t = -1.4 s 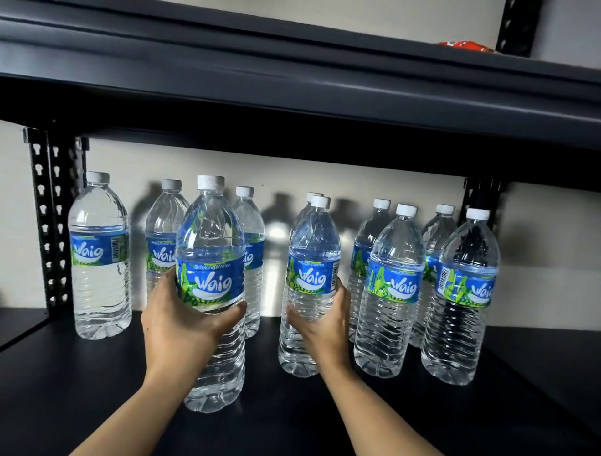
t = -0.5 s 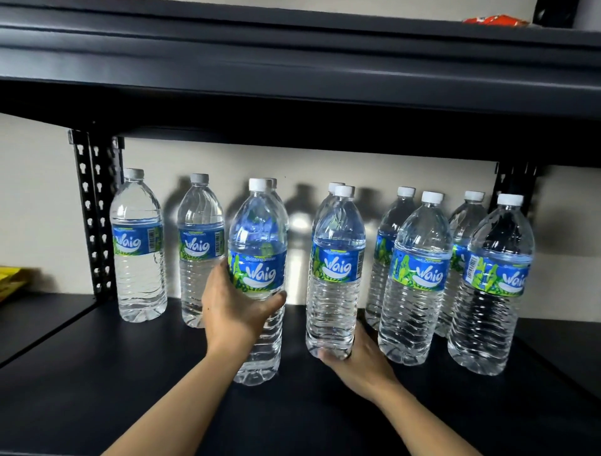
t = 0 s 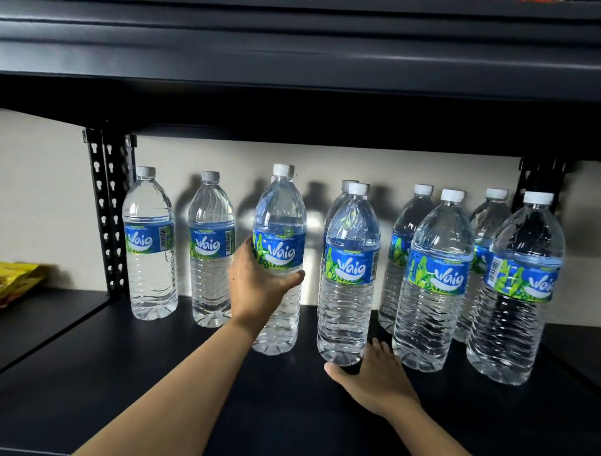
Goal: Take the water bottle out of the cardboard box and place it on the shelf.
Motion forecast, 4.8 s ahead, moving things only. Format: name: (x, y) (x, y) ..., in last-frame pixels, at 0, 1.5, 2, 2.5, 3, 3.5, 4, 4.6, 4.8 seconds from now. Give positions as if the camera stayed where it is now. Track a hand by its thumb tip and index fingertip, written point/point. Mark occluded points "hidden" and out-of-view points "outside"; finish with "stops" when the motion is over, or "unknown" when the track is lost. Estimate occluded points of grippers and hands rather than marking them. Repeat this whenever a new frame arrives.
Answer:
left hand: (301, 273)/(269, 245) (291, 332)/(261, 309) (293, 325)/(261, 306) (293, 327)/(261, 308) (282, 361)/(233, 319) outside outside outside outside
right hand: (327, 360)/(366, 336) (326, 361)/(368, 334) (325, 360)/(367, 333) (325, 360)/(367, 334) (330, 369)/(367, 354) outside outside outside outside

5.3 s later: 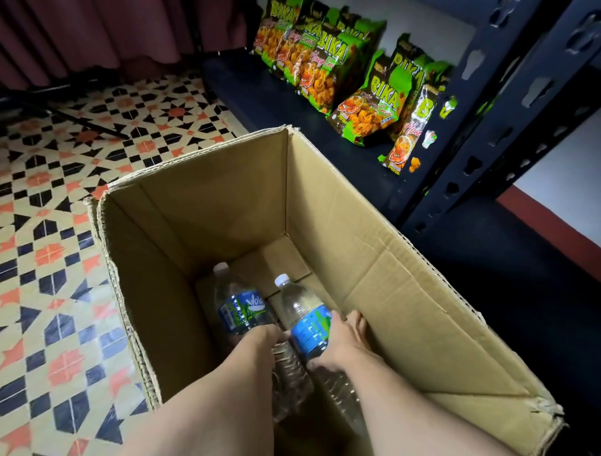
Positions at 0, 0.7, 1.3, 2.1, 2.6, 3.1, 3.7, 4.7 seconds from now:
clear water bottle with blue label: (258, 338) (252, 345) (278, 299) hidden hidden hidden hidden hidden
clear water bottle with blue label: (321, 348) (327, 340) (355, 291) hidden hidden hidden hidden hidden
left hand: (282, 338)/(290, 343) (279, 325)/(251, 337) (307, 275)/(248, 288) unknown
right hand: (304, 367)/(329, 319) (307, 358)/(341, 326) (327, 312)/(367, 280) unknown

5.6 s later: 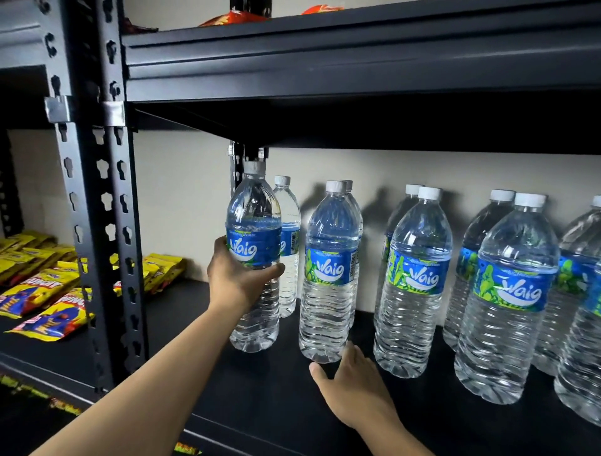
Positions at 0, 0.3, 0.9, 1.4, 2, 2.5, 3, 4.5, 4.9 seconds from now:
clear water bottle with blue label: (254, 257) (261, 263) (263, 260) (266, 257) (264, 256) (264, 255) (264, 255) hidden hidden
left hand: (281, 266)/(242, 243) (285, 276)/(255, 250) (284, 324)/(251, 299) (285, 332)/(252, 308) (287, 330)/(249, 312) (285, 329)/(247, 312) (288, 329)/(241, 305) outside outside
right hand: (316, 356)/(351, 335) (315, 356)/(353, 333) (310, 358)/(340, 341) (311, 357)/(343, 338) (312, 357)/(345, 337) stops

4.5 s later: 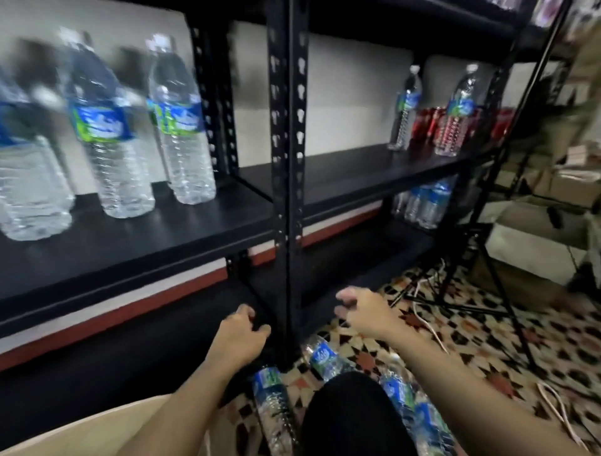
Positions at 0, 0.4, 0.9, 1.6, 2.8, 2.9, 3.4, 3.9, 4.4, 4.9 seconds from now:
clear water bottle with blue label: (274, 409) (274, 409) (274, 407) (266, 417) (296, 347) (296, 325) (213, 173) (38, 96) (37, 101) (61, 114)
clear water bottle with blue label: (329, 364) (329, 364) (332, 367) (342, 385) (363, 329) (365, 313) (306, 180) (161, 121) (187, 100) (188, 130)
left hand: (267, 323)/(255, 315) (299, 369)/(269, 367) (290, 399)/(257, 404) (289, 402)/(248, 405) (312, 365)/(287, 335) (311, 344)/(285, 311) (267, 203)/(209, 182) (125, 121)/(45, 107) (111, 122)/(32, 110) (126, 135)/(62, 126)
right hand: (335, 309)/(336, 298) (332, 362)/(348, 343) (331, 392)/(351, 360) (326, 400)/(359, 394) (348, 356)/(379, 343) (350, 340)/(379, 327) (276, 225)/(321, 195) (133, 157)/(197, 130) (164, 127)/(210, 117) (167, 160)/(209, 140)

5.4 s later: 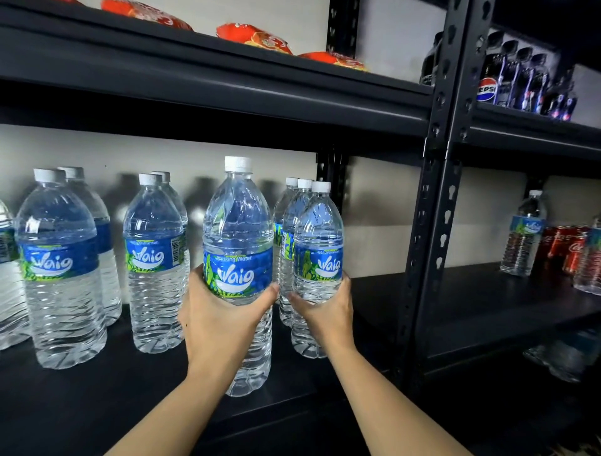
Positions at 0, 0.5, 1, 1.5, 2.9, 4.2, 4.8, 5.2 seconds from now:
clear water bottle with blue label: (239, 276) (243, 282) (253, 261) (257, 275) (246, 272) (251, 277) stops
left hand: (280, 284)/(223, 265) (281, 285)/(226, 269) (290, 271)/(236, 253) (288, 281)/(236, 266) (276, 341)/(241, 313) outside outside outside
right hand: (286, 296)/(328, 271) (292, 341)/(326, 296) (304, 355)/(333, 317) (302, 358)/(325, 318) (301, 352)/(327, 317) outside outside outside

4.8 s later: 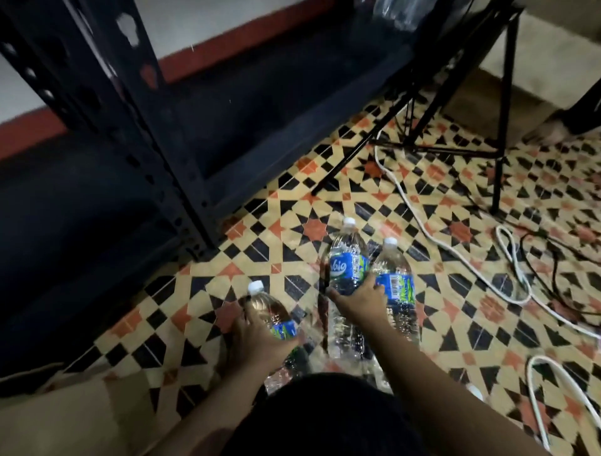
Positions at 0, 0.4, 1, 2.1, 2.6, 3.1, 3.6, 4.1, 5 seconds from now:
clear water bottle with blue label: (279, 338) (274, 340) (264, 333) (247, 319) (199, 233) hidden hidden hidden hidden
clear water bottle with blue label: (347, 287) (339, 288) (334, 312) (328, 312) (363, 255) hidden hidden hidden hidden
left hand: (308, 333)/(247, 298) (293, 325)/(242, 278) (305, 328)/(237, 289) (276, 327)/(236, 314) (247, 245)/(183, 216) unknown
right hand: (326, 288)/(373, 273) (317, 304)/(372, 282) (312, 317)/(348, 322) (300, 320)/(349, 314) (294, 257)/(347, 235) unknown

